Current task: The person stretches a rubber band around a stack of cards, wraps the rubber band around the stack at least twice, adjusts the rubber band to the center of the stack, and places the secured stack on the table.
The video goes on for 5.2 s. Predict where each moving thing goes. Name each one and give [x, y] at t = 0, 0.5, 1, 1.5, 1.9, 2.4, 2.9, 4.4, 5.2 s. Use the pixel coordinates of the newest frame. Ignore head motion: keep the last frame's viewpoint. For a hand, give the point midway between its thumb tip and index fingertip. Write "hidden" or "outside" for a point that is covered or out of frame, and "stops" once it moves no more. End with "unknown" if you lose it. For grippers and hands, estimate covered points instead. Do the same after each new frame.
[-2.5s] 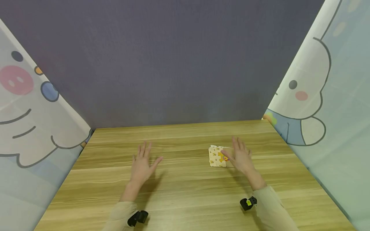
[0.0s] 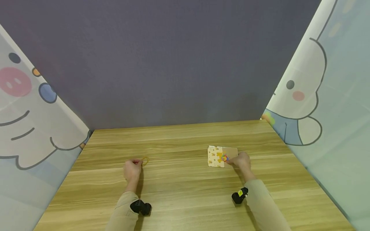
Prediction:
stack of cartoon lion cards: [223, 157] [223, 156] [222, 156] [220, 154] [217, 152] [212, 152] [206, 151] [196, 152] [195, 157]
yellow rubber band: [145, 160] [145, 161] [144, 162] [150, 161] [159, 157] [165, 158] [172, 158] [176, 160] [178, 161]
left hand: [137, 165] [137, 164] [139, 161] [147, 157] [155, 156] [165, 158] [171, 161] [174, 154] [175, 149]
right hand: [234, 164] [233, 162] [233, 158] [233, 155] [229, 153] [225, 154] [218, 152] [207, 152] [210, 155]

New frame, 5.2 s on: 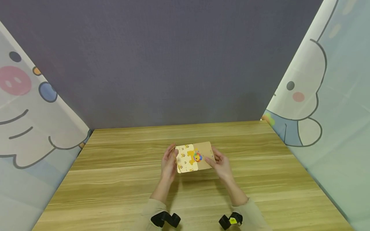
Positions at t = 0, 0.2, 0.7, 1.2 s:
stack of cartoon lion cards: [194, 157] [194, 160] [191, 165] [191, 168]
left hand: [174, 149] [175, 147] [173, 139] [173, 136]
right hand: [209, 155] [209, 158] [205, 162] [205, 163]

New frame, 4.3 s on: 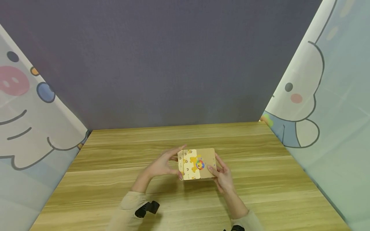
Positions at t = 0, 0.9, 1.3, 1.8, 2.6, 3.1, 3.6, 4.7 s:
stack of cartoon lion cards: [197, 164] [198, 160] [197, 156] [196, 153] [196, 152] [193, 154] stops
yellow rubber band: [184, 164] [184, 159] [183, 155] [183, 151] [182, 152] stops
right hand: [213, 163] [214, 163] [214, 158] [213, 153] [211, 152] [209, 153] stops

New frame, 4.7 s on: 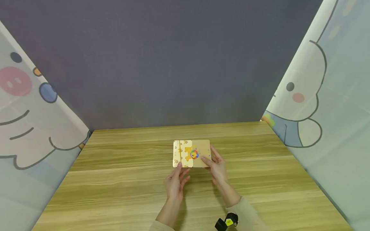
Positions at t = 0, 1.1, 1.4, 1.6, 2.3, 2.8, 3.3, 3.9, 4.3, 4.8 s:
stack of cartoon lion cards: [192, 154] [193, 155] [193, 156] [193, 157] [193, 159] [193, 161] stops
yellow rubber band: [180, 153] [182, 155] [182, 155] [181, 155] [181, 160] [181, 162] [182, 163] stops
left hand: [182, 167] [189, 173] [185, 171] [182, 164] [179, 149] [180, 152] [182, 151] stops

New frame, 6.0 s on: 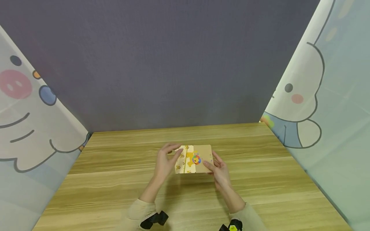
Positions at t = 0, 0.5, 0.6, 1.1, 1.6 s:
left hand: [181, 150] [178, 161] [179, 164] [184, 173] [182, 170]

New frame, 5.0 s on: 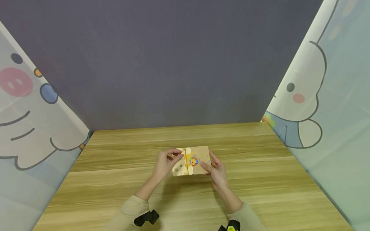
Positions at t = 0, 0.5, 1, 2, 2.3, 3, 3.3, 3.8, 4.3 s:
left hand: [182, 157] [181, 149] [184, 152] [185, 152] [185, 154] [185, 153] [187, 153] [182, 146] [180, 153]

